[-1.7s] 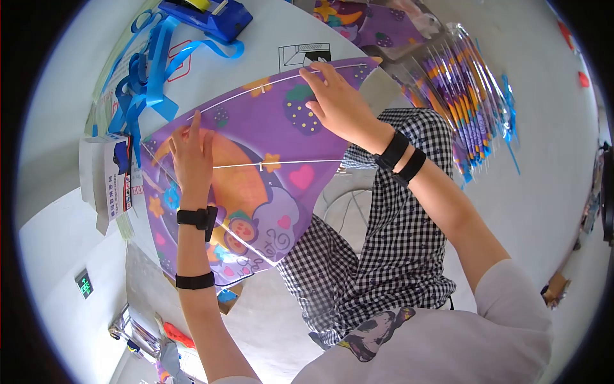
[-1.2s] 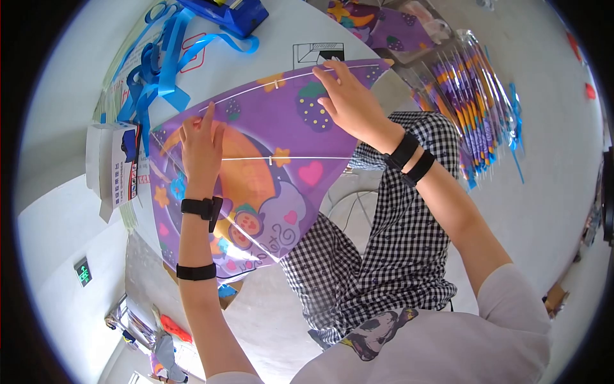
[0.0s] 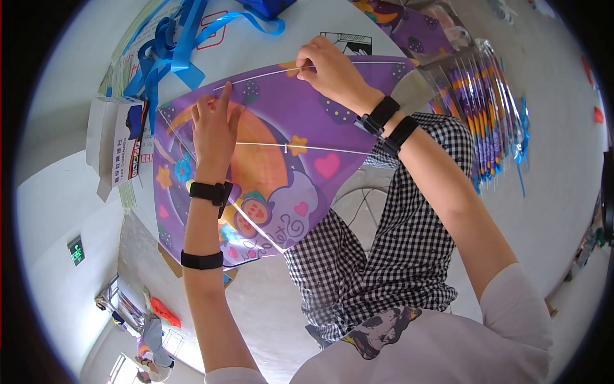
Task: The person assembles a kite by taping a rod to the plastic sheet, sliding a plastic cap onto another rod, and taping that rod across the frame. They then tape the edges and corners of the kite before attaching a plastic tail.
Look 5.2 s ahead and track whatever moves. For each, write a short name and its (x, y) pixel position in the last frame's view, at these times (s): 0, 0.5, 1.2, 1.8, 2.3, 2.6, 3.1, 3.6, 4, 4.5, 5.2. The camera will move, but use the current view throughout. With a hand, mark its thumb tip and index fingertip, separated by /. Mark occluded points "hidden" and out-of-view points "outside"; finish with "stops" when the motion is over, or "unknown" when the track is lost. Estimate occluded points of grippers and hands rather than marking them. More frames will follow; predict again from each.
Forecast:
right hand: (301, 72)/(304, 66) (302, 72)/(305, 68) (300, 73)/(304, 65) (349, 89)/(351, 74) (350, 88)/(353, 73) (350, 88)/(352, 72) (350, 87)/(353, 70) (350, 87)/(353, 70) (349, 87)/(353, 71) (350, 87)/(352, 67) (348, 91)/(348, 71)

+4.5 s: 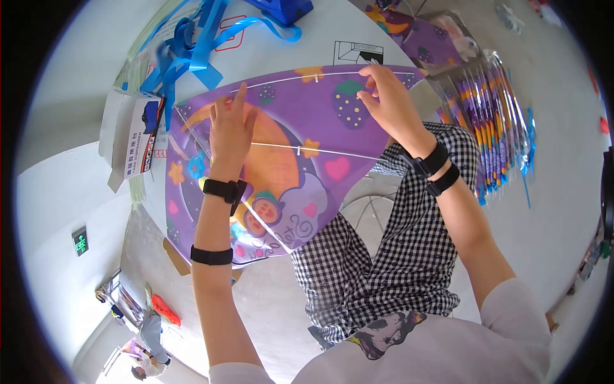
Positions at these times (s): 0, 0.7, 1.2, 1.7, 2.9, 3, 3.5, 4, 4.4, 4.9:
strip of clear tape: hidden hidden hidden hidden outside outside (367, 21) (390, 74) (391, 75) (367, 49)
left hand: (255, 111)/(245, 86) (254, 111)/(244, 88) (254, 110)/(244, 87) (262, 106)/(247, 82) (266, 60)/(265, 52) (267, 61)/(265, 53) (267, 56)/(268, 51) (281, 1)/(290, 9) outside/(298, 2) (202, 34)/(206, 27)
right hand: (362, 94)/(365, 76) (360, 98)/(361, 79) (360, 98)/(361, 79) (372, 93)/(373, 74) outside outside (444, 99)/(452, 119) (468, 177)/(469, 189) (454, 174)/(457, 183) (475, 118)/(474, 124)

